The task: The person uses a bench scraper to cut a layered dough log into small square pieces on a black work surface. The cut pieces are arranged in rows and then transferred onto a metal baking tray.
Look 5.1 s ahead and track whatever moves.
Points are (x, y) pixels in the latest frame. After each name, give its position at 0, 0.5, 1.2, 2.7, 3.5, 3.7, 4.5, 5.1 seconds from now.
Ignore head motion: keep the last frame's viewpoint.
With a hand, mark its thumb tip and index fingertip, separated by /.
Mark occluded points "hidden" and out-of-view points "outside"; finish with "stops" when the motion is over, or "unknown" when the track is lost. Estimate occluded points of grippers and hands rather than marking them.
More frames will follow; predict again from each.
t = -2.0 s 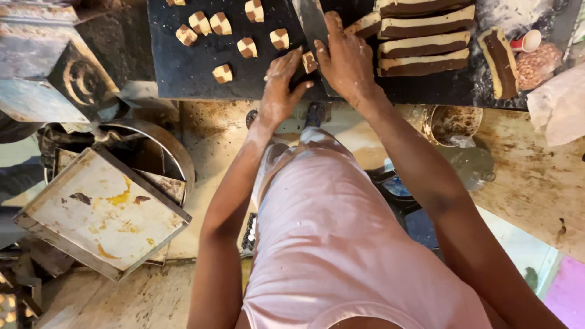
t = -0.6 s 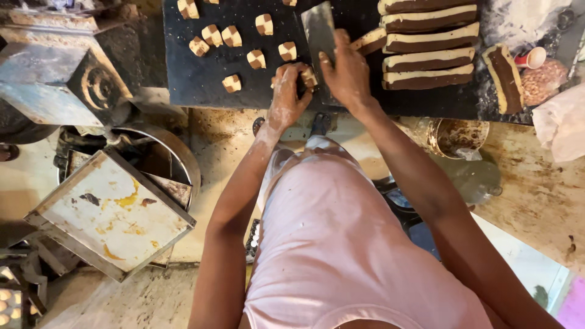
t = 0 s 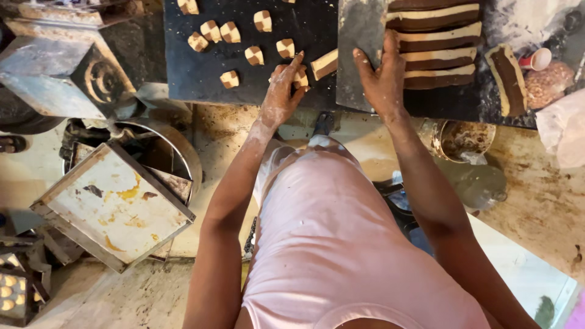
metal bench scraper: (360, 50) (347, 45) (330, 34) (366, 53) (342, 34) (339, 33) (384, 50) (408, 40)
checkered dough piece: (300, 78) (196, 77) (204, 74) stops
checkered dough piece: hidden hidden (329, 72) (269, 86) stops
checkered dough piece: hidden hidden hidden hidden (336, 74) (336, 74) (326, 74) (295, 10)
left hand: (304, 91)/(300, 55) (203, 89)/(172, 44) (331, 85)/(327, 62) (273, 94)/(264, 57) (343, 86)/(340, 62) (341, 87)/(339, 63) (336, 87)/(331, 48) (297, 28)/outside
right hand: (357, 51)/(372, 35) (348, 58)/(358, 41) (336, 61)/(346, 14) (362, 60)/(389, 17) (348, 51)/(356, 5) (347, 53)/(354, 9) (379, 54)/(410, 15) (399, 46)/(440, 7)

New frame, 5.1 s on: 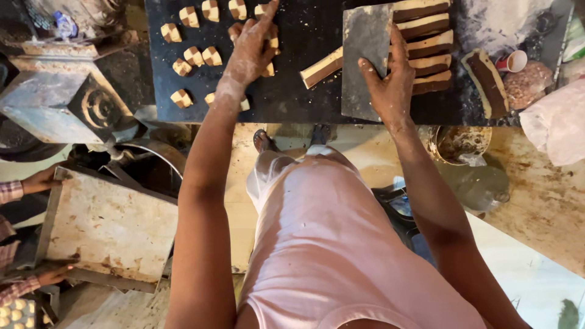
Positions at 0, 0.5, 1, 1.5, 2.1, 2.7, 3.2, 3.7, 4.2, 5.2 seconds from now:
metal bench scraper: (367, 57) (303, 43) (302, 45) (305, 51) (353, 59) (364, 49) (313, 31) (311, 35) (313, 40) (367, 48)
checkered dough piece: hidden hidden hidden hidden hidden hidden (321, 74) (321, 75) (314, 77) (280, 19)
left hand: (269, 53)/(271, 4) (312, 96)/(300, 70) (312, 95)/(306, 73) (303, 98)/(296, 74) (303, 91)/(290, 51) outside (322, 84)/(314, 58) (321, 83)/(315, 61) (316, 90)/(309, 64) (283, 21)/outside
right hand: (360, 63)/(390, 26) (313, 67)/(313, 25) (313, 69)/(312, 27) (311, 68)/(319, 29) (349, 65)/(373, 27) (362, 62)/(385, 20) (322, 55)/(324, 12) (321, 55)/(322, 15) (320, 58)/(326, 18) (362, 54)/(389, 16)

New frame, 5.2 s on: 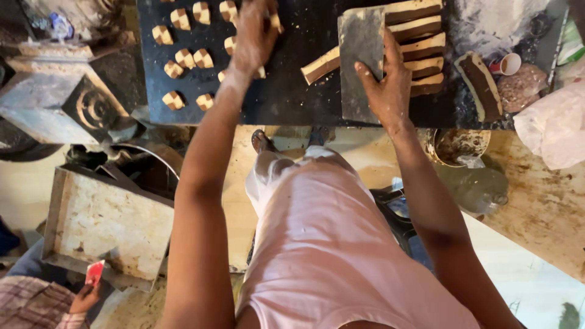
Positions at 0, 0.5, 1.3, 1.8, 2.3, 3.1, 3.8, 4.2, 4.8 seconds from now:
metal bench scraper: (361, 59) (344, 50) (317, 60) (323, 29) (334, 30) (354, 32) (389, 24) (378, 23) (314, 12)
checkered dough piece: (275, 23) outside outside outside outside outside hidden hidden hidden
checkered dough piece: hidden hidden hidden (325, 61) (328, 68) (312, 75) hidden hidden hidden
left hand: (276, 29)/(269, 2) (240, 57)/(226, 36) (211, 147)/(211, 131) (328, 78)/(318, 51) (330, 80)/(326, 57) (321, 87)/(308, 49) unknown
right hand: (356, 66)/(384, 27) (337, 59)/(364, 20) (319, 52)/(325, 19) (326, 39)/(332, 18) unknown

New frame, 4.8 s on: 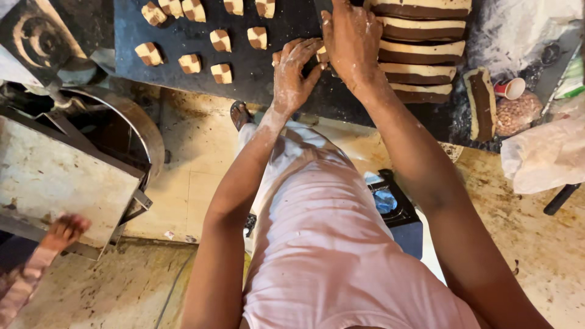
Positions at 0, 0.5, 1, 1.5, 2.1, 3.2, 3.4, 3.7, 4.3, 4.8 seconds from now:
metal bench scraper: (323, 9) (329, 30) (388, 37) (390, 36) (348, 14) (389, 40) (398, 45) (412, 52) (367, 34) (353, 27)
checkered dough piece: (322, 54) (314, 61) (310, 60) outside hidden outside stops
checkered dough piece: hidden hidden hidden hidden (341, 49) (324, 58) (325, 62) (322, 56) hidden hidden
left hand: (321, 69)/(320, 43) (314, 77)/(312, 47) (311, 75)/(311, 27) outside (340, 66)/(341, 37) (326, 75)/(325, 28) (323, 76)/(326, 30) (317, 61)/(326, 12) (335, 60)/(333, 24) (342, 65)/(342, 38)
right hand: (325, 12)/(334, 1) (330, 13)/outside (383, 36)/outside (386, 35)/outside (349, 11)/outside (389, 25)/outside (396, 31)/outside (411, 38)/(463, 2) (365, 37)/outside (353, 29)/(367, 3)

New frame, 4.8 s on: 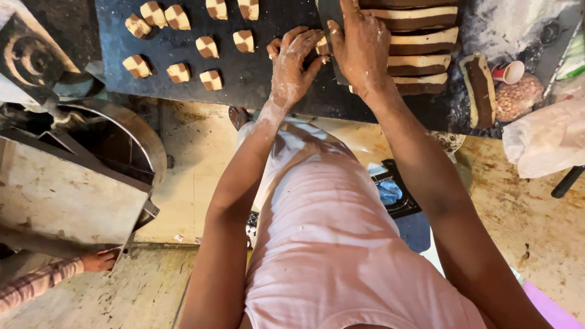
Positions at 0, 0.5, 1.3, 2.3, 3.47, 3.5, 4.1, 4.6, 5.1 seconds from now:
metal bench scraper: (330, 23) (320, 12) (365, 39) (331, 17) (333, 72) (332, 71) (362, 84) (451, 119) (459, 110)
checkered dough piece: (321, 45) (321, 45) (289, 40) (316, 30) stops
checkered dough piece: hidden hidden hidden (326, 46) (296, 92) (296, 92) (301, 91) (336, 67) (232, 27)
left hand: (324, 63)/(321, 35) (321, 63)/(320, 36) (290, 47)/outside (327, 61)/(325, 32) (300, 90)/(305, 70) (300, 91)/(305, 72) (287, 80)/(284, 57) (328, 81)/(340, 49) (224, 21)/outside
right hand: (331, 24)/outside (324, 26)/outside (358, 31)/outside (333, 28)/(340, 3) (330, 70)/(349, 17) (329, 72)/(348, 18) (358, 70)/(350, 27) (454, 117)/(500, 88) (462, 108)/(508, 77)

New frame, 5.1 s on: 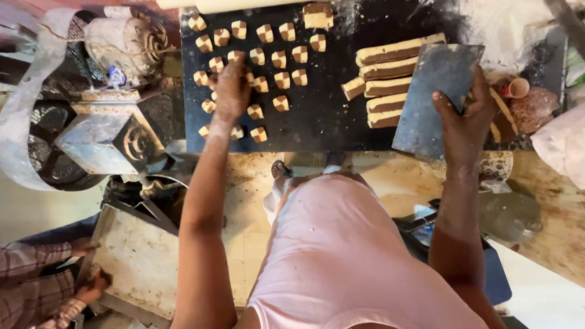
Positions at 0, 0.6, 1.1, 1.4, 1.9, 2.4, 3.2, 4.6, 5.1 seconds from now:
metal bench scraper: (435, 96) (413, 85) (361, 77) (355, 71) (349, 61) (377, 75) (368, 78) (305, 94) (347, 105)
checkered dough piece: (248, 79) (250, 62) stops
checkered dough piece: hidden hidden hidden hidden (344, 96) (331, 97) (199, 92) (221, 94) (221, 94)
left hand: (244, 77)/(245, 50) (358, 103)/(356, 70) (341, 110)/(339, 78) (343, 106)/(345, 80) (341, 104)/(344, 81) (331, 106)/(334, 70) (197, 94)/(188, 58) (219, 124)/(197, 108) (237, 105)/(214, 73)
right hand: (436, 93)/(468, 59) (411, 88)/(441, 50) (357, 85)/(382, 47) (355, 73)/(371, 41) (350, 71)/(363, 35) (376, 73)/(404, 47) (366, 74)/(392, 42) (302, 91)/(307, 65) (352, 105)/(369, 93)

